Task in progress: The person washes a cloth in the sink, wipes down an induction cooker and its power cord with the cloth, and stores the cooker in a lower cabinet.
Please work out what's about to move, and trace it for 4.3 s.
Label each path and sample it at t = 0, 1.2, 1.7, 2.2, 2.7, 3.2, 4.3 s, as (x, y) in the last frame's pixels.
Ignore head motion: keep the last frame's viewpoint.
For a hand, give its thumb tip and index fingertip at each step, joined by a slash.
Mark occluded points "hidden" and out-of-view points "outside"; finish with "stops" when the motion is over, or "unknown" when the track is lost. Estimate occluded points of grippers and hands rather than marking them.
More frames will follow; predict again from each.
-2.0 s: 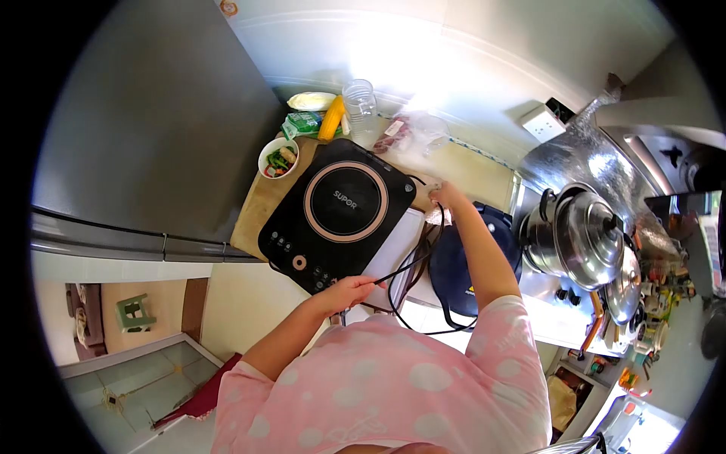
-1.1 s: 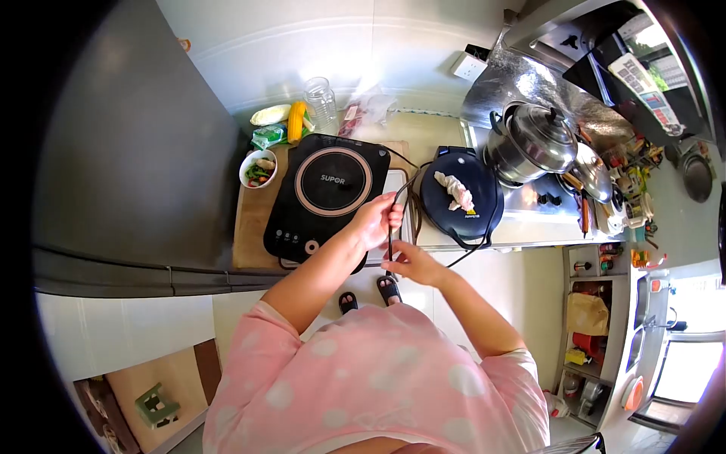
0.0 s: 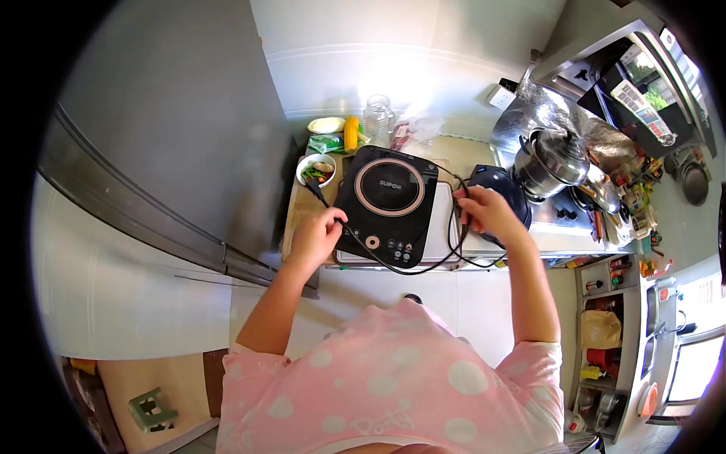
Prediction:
black power cord with plug: (417, 271) (393, 177) (389, 170) (383, 177) (392, 184) (389, 198) (384, 233)
small whitish cloth: hidden (485, 193) (419, 202) (440, 257) (458, 252) (475, 247) (475, 247)
left hand: (340, 226)/(344, 221) (367, 206)/(372, 183) (363, 196)/(367, 175) (358, 203)/(362, 182) (360, 212)/(370, 188) (347, 216)/(363, 194) (346, 245)/(343, 224)
right hand: (461, 201)/(456, 200) (485, 203)/(482, 188) (428, 204)/(421, 193) (440, 250)/(440, 253) (453, 221)/(449, 211) (415, 215)/(411, 197) (423, 233)/(425, 232)

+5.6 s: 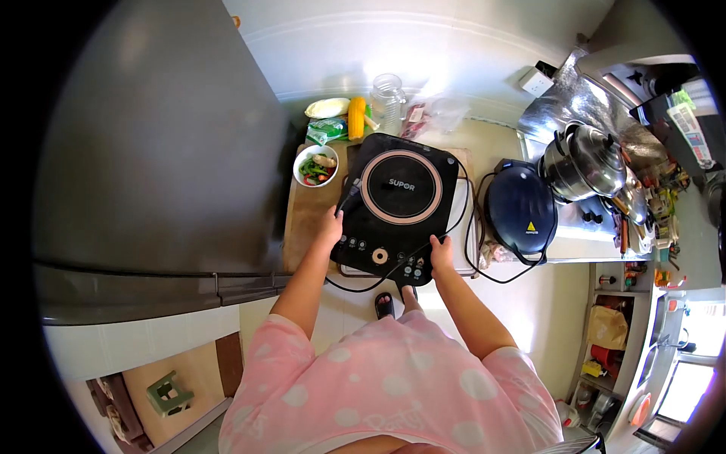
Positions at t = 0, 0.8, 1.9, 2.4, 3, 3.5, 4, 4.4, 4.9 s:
black induction cooker: (396, 208) (404, 214) (594, 333) (595, 338) (562, 318) (536, 286) (525, 277) (526, 275) (530, 270)
black power cord with plug: (388, 275) (403, 303) (547, 395) (555, 387) (540, 368) (527, 331) (518, 322) (524, 328) (525, 325)
left hand: (340, 210)/(338, 207) (335, 228)/(336, 225) (553, 330)/(547, 318) (565, 325)/(559, 318) (528, 313)/(520, 313) (505, 292)/(496, 290) (493, 281)/(484, 279) (493, 298)/(494, 301) (493, 290)/(494, 292)
right hand: (432, 236)/(436, 235) (451, 246)/(451, 239) (595, 360)/(596, 352) (591, 366)/(590, 361) (570, 338)/(569, 334) (549, 298)/(547, 295) (539, 286)/(538, 284) (539, 281)/(537, 280) (548, 300)/(537, 299)

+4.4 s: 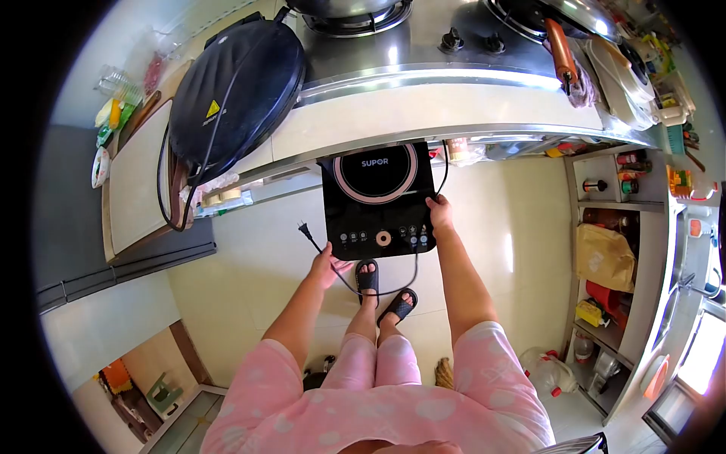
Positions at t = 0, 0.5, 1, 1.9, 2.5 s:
black induction cooker: (378, 191) (376, 181) (375, 165) (377, 147) (385, 142)
black power cord with plug: (406, 285) (405, 279) (387, 256) (388, 245) (385, 197)
left hand: (329, 240)/(341, 243) (325, 227)/(337, 230) (328, 205)/(334, 203) (358, 202)/(357, 208) (359, 152)/(365, 135)
right hand: (426, 197)/(426, 196) (445, 231)/(430, 230) (424, 189)/(412, 186) (406, 159)/(404, 158) (402, 187)/(398, 189)

